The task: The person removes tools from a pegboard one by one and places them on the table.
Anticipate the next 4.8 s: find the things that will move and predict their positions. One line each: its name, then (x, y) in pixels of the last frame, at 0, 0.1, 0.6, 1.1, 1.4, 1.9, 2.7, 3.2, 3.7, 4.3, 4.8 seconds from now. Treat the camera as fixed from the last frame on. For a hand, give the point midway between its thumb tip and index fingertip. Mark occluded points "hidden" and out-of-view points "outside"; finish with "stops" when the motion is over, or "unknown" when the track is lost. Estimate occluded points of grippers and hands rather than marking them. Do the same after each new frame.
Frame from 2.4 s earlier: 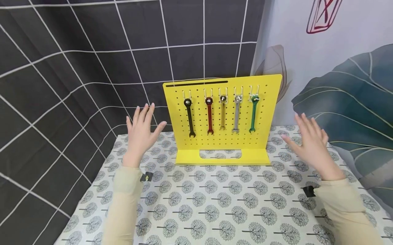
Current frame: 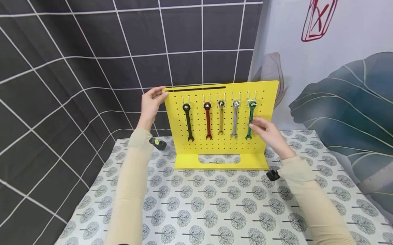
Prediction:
green combination wrench: (251, 120) (251, 120) (251, 122) (253, 123) (255, 123) (266, 120) (286, 130) (283, 145) (281, 157) (279, 165) (276, 169)
right hand: (254, 121) (254, 121) (254, 122) (257, 122) (259, 122) (269, 121) (291, 130) (287, 145) (285, 155) (282, 164) (281, 167)

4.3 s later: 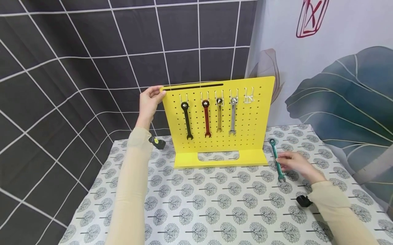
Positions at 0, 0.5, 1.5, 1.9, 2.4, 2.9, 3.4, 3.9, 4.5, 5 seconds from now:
green combination wrench: (277, 160) (275, 164) (273, 167) stops
right hand: (281, 159) (279, 162) (277, 165) (277, 166) (277, 167) (277, 161) (270, 140) (256, 124) (243, 118) (236, 116)

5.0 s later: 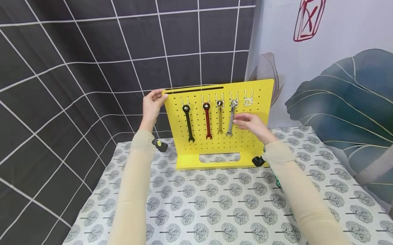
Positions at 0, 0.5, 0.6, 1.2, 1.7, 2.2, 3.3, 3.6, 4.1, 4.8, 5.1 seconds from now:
silver combination wrench: (232, 118) (231, 119) (231, 119) (234, 123) (234, 122) (235, 118) (260, 113) (279, 112) (293, 120) (293, 141) (292, 150)
right hand: (237, 118) (234, 120) (234, 120) (236, 123) (237, 121) (238, 118) (263, 113) (282, 113) (296, 119) (296, 138) (294, 147)

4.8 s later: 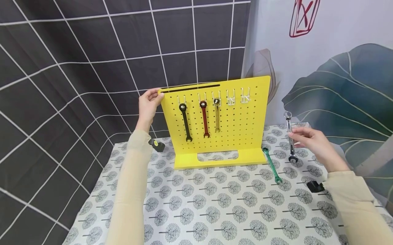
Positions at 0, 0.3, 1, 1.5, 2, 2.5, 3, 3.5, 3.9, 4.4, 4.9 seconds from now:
silver combination wrench: (290, 137) (289, 147) (288, 159) (287, 162) (285, 165) (283, 164) stops
right hand: (293, 135) (292, 144) (289, 156) (288, 156) (285, 159) (283, 161) stops

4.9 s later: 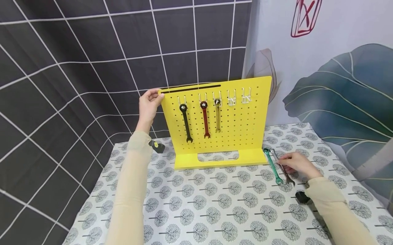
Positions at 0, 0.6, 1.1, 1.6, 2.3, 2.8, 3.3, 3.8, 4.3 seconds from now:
right hand: (282, 162) (281, 152) (271, 139) (258, 130) (240, 120) (231, 116) (227, 115) (224, 113) (220, 113)

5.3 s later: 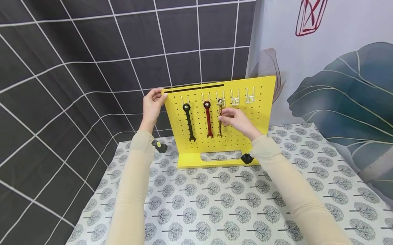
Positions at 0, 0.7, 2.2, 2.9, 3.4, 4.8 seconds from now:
gold combination wrench: (220, 118) (221, 120) (220, 120) (230, 117) (247, 113) (290, 113)
right hand: (222, 115) (222, 117) (221, 117) (231, 114) (248, 111) (292, 111)

